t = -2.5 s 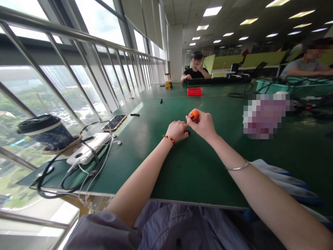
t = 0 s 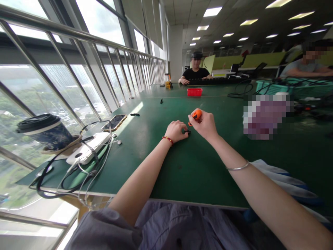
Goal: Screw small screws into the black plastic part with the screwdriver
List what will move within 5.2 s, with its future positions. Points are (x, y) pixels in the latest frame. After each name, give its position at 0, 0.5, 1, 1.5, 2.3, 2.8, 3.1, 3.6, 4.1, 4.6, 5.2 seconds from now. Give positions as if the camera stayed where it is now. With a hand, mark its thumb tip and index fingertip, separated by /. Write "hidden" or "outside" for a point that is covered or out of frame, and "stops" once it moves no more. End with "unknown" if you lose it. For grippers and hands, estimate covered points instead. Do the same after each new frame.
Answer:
orange and black screwdriver: (195, 117) (195, 118) (190, 111) (191, 110) (191, 109) (192, 116) (193, 120) (194, 128) (199, 122) (203, 121) (198, 126)
black plastic part: (187, 132) (187, 133) (187, 131) (187, 131) (187, 131) (187, 131) (188, 130) (188, 131) (187, 131) (186, 131) (139, 126)
left hand: (187, 133)/(186, 133) (187, 133)/(186, 133) (186, 132)/(186, 132) (186, 132)/(185, 132) (186, 132)/(185, 132) (186, 131)/(185, 131) (186, 131)/(186, 131) (188, 133)/(188, 131) (187, 133)/(187, 132) (185, 132)/(185, 132) (140, 125)/(138, 125)
right hand: (189, 116)/(194, 121) (188, 117)/(193, 122) (185, 111)/(188, 111) (186, 105)/(191, 110) (186, 110)/(189, 104) unknown

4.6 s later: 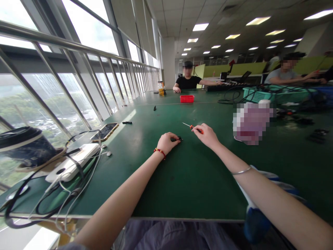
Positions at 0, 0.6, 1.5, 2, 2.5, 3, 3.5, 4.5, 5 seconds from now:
orange and black screwdriver: (195, 128) (191, 134) (190, 134) (191, 134) (207, 122) (202, 126) stops
black plastic part: (178, 140) (130, 136) (131, 136) (134, 135) (186, 144) stops
left hand: (178, 141)/(178, 140) (132, 134)/(129, 134) (131, 134)/(128, 135) (135, 134)/(133, 135) (188, 145)/(188, 144) (187, 146)/(187, 144) stops
right hand: (194, 130)/(192, 133) (191, 137)/(189, 137) (191, 138)/(188, 139) (192, 138)/(188, 136) (205, 113)/(206, 120) (199, 118)/(202, 125) (200, 118)/(203, 125) (196, 125)/(201, 121) (194, 125)/(202, 120)

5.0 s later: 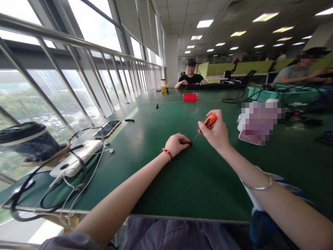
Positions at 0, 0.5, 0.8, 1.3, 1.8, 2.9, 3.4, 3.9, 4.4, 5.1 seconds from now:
right hand: (199, 123)/(206, 118) (200, 122)/(207, 120) (200, 125)/(206, 117) (199, 125)/(205, 115) (199, 123)/(205, 118) (198, 123)/(203, 129) (199, 123)/(206, 118) (199, 124)/(203, 119) (197, 124)/(203, 120) (197, 125)/(202, 131)

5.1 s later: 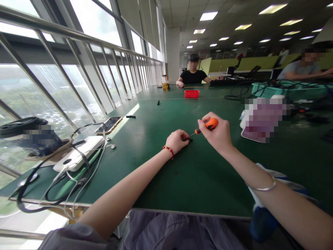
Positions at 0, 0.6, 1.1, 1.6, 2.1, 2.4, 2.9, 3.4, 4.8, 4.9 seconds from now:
orange and black screwdriver: (204, 127) (202, 128) (202, 129) (200, 129) (199, 124) (202, 129) (200, 129) (199, 126) (197, 133) (200, 133)
right hand: (199, 121)/(205, 127) (195, 125)/(200, 127) (194, 126)/(198, 123) (193, 128)/(195, 121) (194, 128)/(198, 116) (194, 126)/(196, 121) (194, 127)/(196, 122) (193, 129)/(197, 117) (190, 132)/(195, 118) (190, 131)/(192, 124)

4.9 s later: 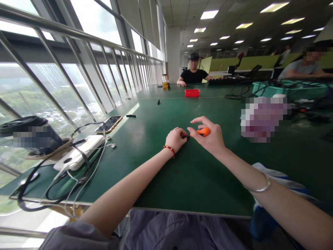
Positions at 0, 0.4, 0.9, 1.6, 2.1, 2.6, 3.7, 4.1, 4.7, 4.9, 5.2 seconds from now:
orange and black screwdriver: (200, 132) (202, 132) (197, 131) (195, 134) (195, 134) (195, 134) (196, 133) (197, 131) (205, 126) stops
right hand: (191, 130)/(193, 123) (195, 127)/(194, 130) (192, 136)/(191, 133) (193, 137)/(190, 136) (193, 138)/(191, 137) (193, 138)/(191, 137) (191, 137)/(190, 134) (193, 135)/(191, 134) (198, 130)/(197, 130) (202, 128)/(202, 129) (201, 130)/(200, 131)

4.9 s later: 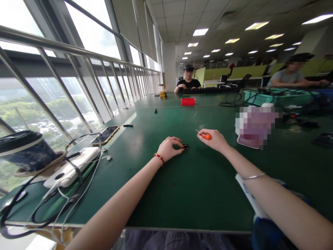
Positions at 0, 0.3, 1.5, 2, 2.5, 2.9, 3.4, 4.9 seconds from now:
black plastic part: (185, 147) (182, 146) (137, 136) (136, 138) (136, 137) (136, 138) (137, 138) (187, 146)
left hand: (183, 150)/(183, 149) (183, 149)/(183, 149) (138, 137)/(136, 137) (135, 137)/(133, 136) (136, 137)/(134, 137) (136, 137)/(134, 137) (135, 136)/(134, 136) (188, 148)/(190, 147)
right hand: (199, 137)/(199, 138) (198, 139)/(197, 139) (198, 142)/(196, 141) (197, 142)/(196, 141) (197, 143)/(195, 141) (197, 143)/(195, 141) (197, 143)/(195, 141) (201, 126)/(207, 131)

